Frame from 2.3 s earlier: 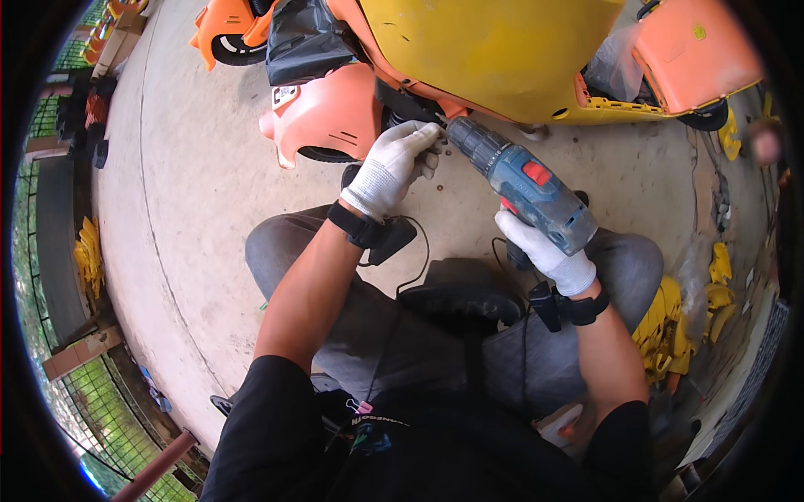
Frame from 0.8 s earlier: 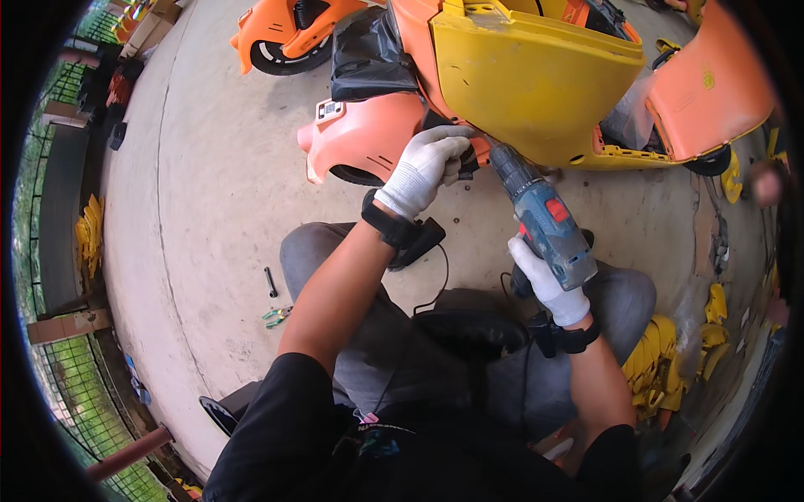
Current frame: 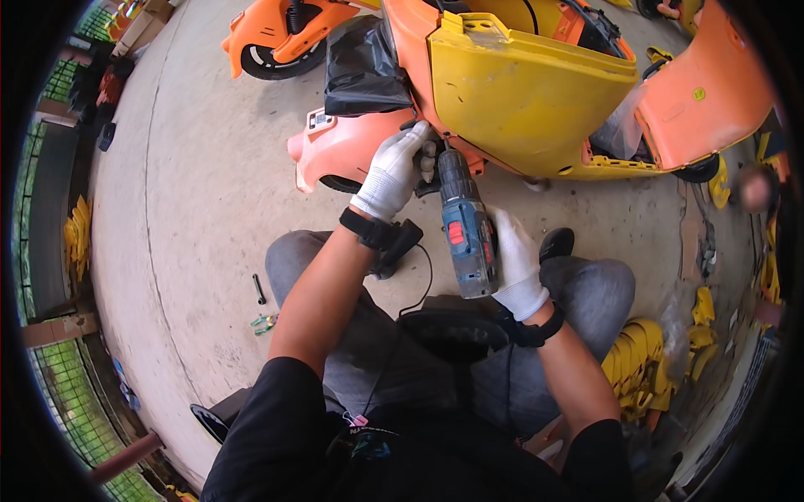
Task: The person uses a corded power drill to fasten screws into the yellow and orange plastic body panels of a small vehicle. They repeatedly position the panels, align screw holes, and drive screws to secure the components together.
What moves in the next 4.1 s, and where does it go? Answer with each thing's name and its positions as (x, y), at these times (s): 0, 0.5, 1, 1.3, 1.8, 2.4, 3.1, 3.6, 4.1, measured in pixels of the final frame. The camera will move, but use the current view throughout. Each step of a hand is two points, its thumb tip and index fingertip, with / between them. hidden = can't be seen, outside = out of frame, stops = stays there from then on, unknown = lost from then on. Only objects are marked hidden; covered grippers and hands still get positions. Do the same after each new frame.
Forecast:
left hand: (419, 124)/(430, 136) (422, 122)/(432, 143) (422, 125)/(429, 138) (421, 120)/(430, 143) (421, 125)/(431, 137) (426, 124)/(433, 143) (458, 191)/(468, 217) (467, 202)/(475, 212) (464, 195)/(470, 211)
right hand: (475, 239)/(483, 209) (473, 240)/(485, 210) (478, 232)/(484, 215) (493, 212)/(465, 218) (480, 227)/(483, 213) (491, 233)/(489, 221) (500, 227)/(495, 209) stops

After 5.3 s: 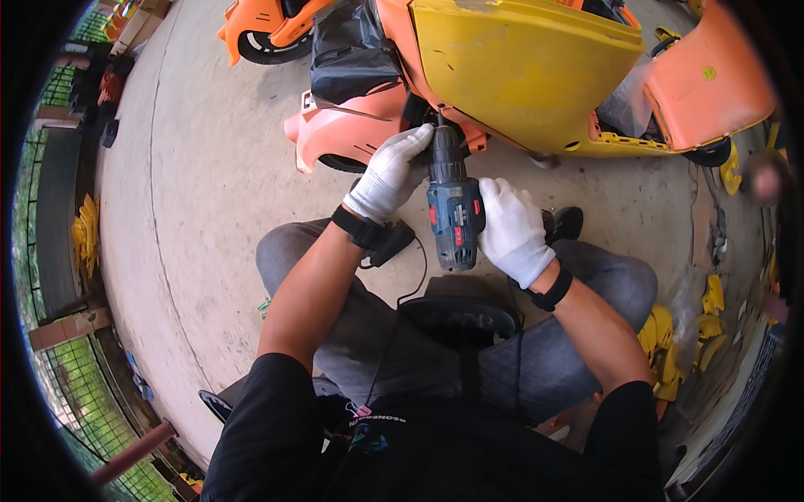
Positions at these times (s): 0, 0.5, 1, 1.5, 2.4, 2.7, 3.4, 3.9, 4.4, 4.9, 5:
left hand: (424, 124)/(447, 130) (423, 119)/(449, 128) (396, 97)/(430, 112) (396, 94)/(432, 111) stops
right hand: (491, 217)/(487, 193) (488, 217)/(486, 192) (482, 214)/(481, 196) (474, 220)/(481, 199) (483, 220)/(483, 201) (481, 221)/(482, 198) (484, 227)/(484, 200) (484, 225)/(484, 200) stops

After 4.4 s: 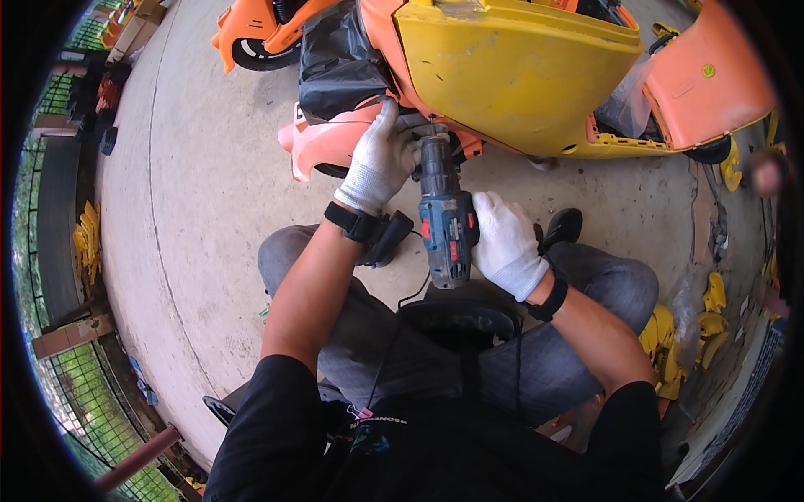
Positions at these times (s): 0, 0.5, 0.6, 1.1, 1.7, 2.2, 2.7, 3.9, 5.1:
blue and black power drill: (446, 217) (444, 216) (443, 216) (444, 217) (444, 220) (442, 226) (443, 235) (567, 216) (539, 211)
left hand: (387, 99)/(432, 118) (388, 100)/(430, 118) (389, 101)/(431, 119) (391, 102)/(428, 118) (385, 99)/(428, 119) (387, 102)/(429, 118) (395, 113)/(422, 122) (491, 170)/(493, 190) (487, 142)/(503, 151)
right hand: (482, 232)/(478, 208) (479, 227)/(478, 209) (477, 229)/(477, 209) (471, 233)/(475, 212) (472, 233)/(474, 212) (478, 238)/(476, 219) (484, 247)/(475, 219) (554, 231)/(539, 232) (532, 214)/(527, 225)

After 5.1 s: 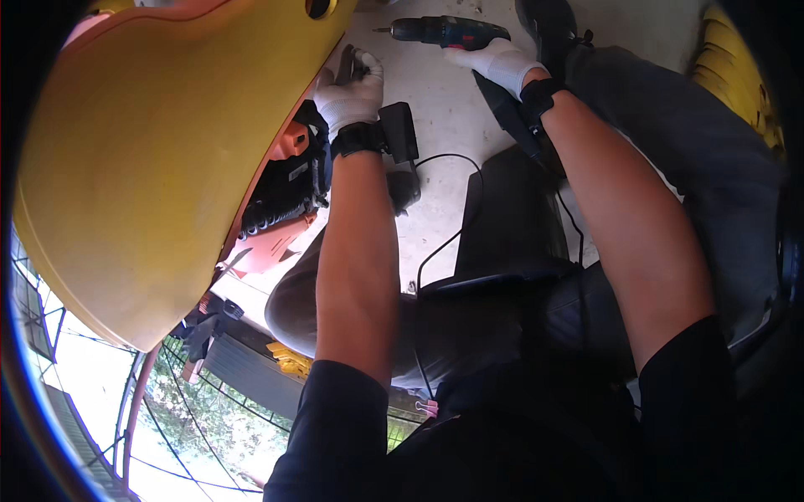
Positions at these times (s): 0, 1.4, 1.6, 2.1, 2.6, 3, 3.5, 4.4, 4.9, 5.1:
blue and black power drill: (452, 34) (409, 46) (409, 49) (406, 53) (401, 54) (399, 55) (401, 54) (405, 48) stops
left hand: (319, 68)/(340, 48) (307, 52)/(321, 45) (306, 53)/(321, 47) (304, 55)/(322, 44) (301, 59)/(320, 48) (293, 63)/(319, 54) (299, 63)/(320, 54) stops
right hand: (444, 55)/(468, 55) (400, 68)/(423, 71) (401, 72)/(424, 75) (397, 75)/(421, 83) (395, 76)/(418, 82) (395, 76)/(421, 86) stops

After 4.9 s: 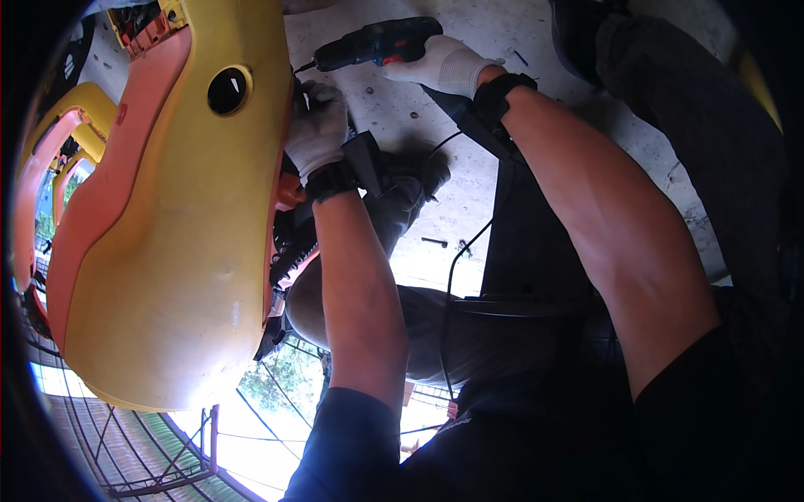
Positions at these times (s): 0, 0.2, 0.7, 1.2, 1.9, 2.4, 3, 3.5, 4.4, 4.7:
blue and black power drill: (384, 41) (385, 41) (383, 40) (384, 40) (419, 27) (455, 13) hidden hidden (106, 201) (106, 201)
left hand: (273, 99)/(292, 82) (274, 99)/(292, 82) (272, 96)/(291, 81) (272, 94)/(288, 78) (297, 75)/(320, 57) (351, 83)/(363, 81) (292, 237)/(310, 229) (261, 290)/(294, 266) (264, 287)/(268, 284) (259, 282)/(267, 275)
right hand: (382, 77)/(422, 69) (382, 77)/(424, 69) (386, 73)/(424, 64) (387, 73)/(432, 61) (423, 60)/(449, 52) (470, 51)/(502, 30) unknown

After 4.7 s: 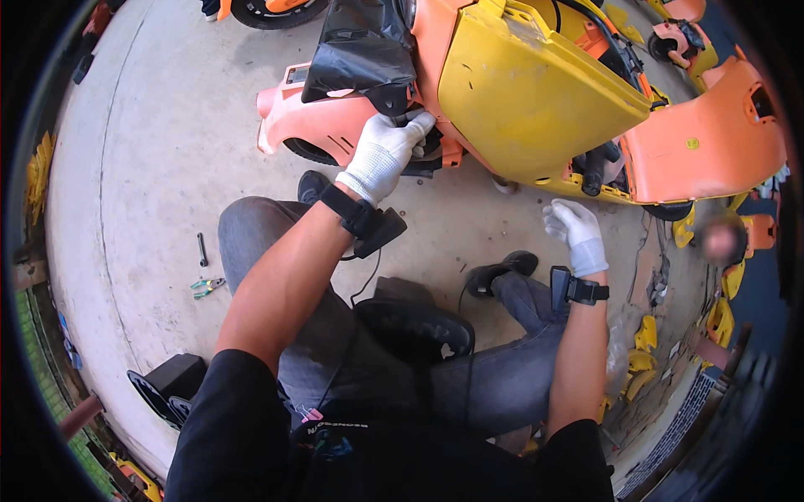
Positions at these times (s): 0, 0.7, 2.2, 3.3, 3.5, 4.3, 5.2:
right hand: (558, 204)/(553, 202) (529, 198)/(519, 201) (534, 183)/(510, 171) (533, 183)/(512, 171) (534, 184)/(511, 172) (538, 184)/(512, 172) (542, 186)/(517, 171)

